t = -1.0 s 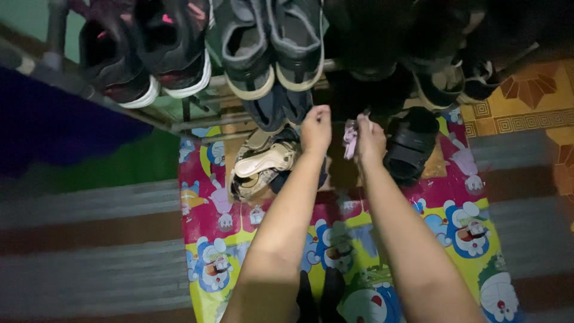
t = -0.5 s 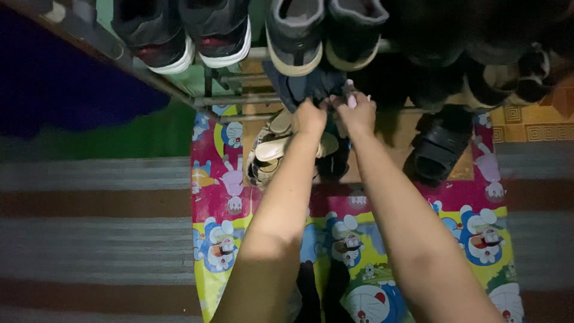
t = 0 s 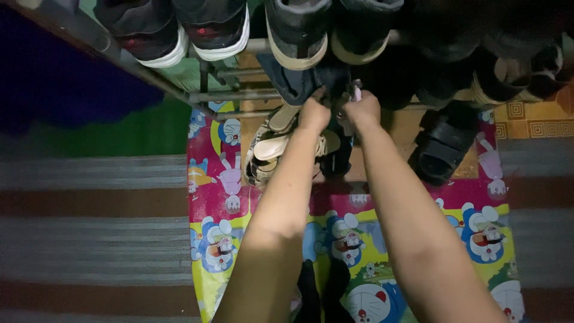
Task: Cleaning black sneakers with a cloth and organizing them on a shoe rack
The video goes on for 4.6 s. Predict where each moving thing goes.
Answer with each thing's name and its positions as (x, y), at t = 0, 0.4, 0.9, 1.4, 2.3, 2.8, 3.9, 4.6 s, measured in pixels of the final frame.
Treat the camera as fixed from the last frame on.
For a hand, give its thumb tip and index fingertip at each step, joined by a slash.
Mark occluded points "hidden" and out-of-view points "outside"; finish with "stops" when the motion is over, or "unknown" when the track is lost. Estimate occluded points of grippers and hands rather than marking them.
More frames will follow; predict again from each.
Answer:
pink cloth: (356, 93) (366, 98) (365, 103) (324, 94) (333, 106) (369, 154) (370, 160) (376, 153)
dark navy shoe: (332, 83) (346, 74) (353, 62) stops
dark navy shoe: (289, 82) (289, 82) (289, 82) (291, 58) (315, 66) (315, 52) stops
navy sneaker with bright blue toe: (337, 153) (337, 153) (337, 153) (337, 153) (337, 153) (337, 153) (367, 125) (399, 100)
left hand: (327, 98)/(324, 85) (346, 94)/(343, 82) (312, 92)/(310, 89) (297, 75)/(276, 68) (308, 86)/(299, 79) (327, 153)/(324, 149) (345, 148)/(334, 142) (358, 129)/(353, 125)
right hand: (347, 104)/(353, 99) (355, 97)/(364, 101) (361, 94)/(365, 95) (323, 99)/(333, 96) (330, 113)/(337, 94) (364, 159)/(373, 142) (371, 149)/(373, 140) (378, 139)/(378, 129)

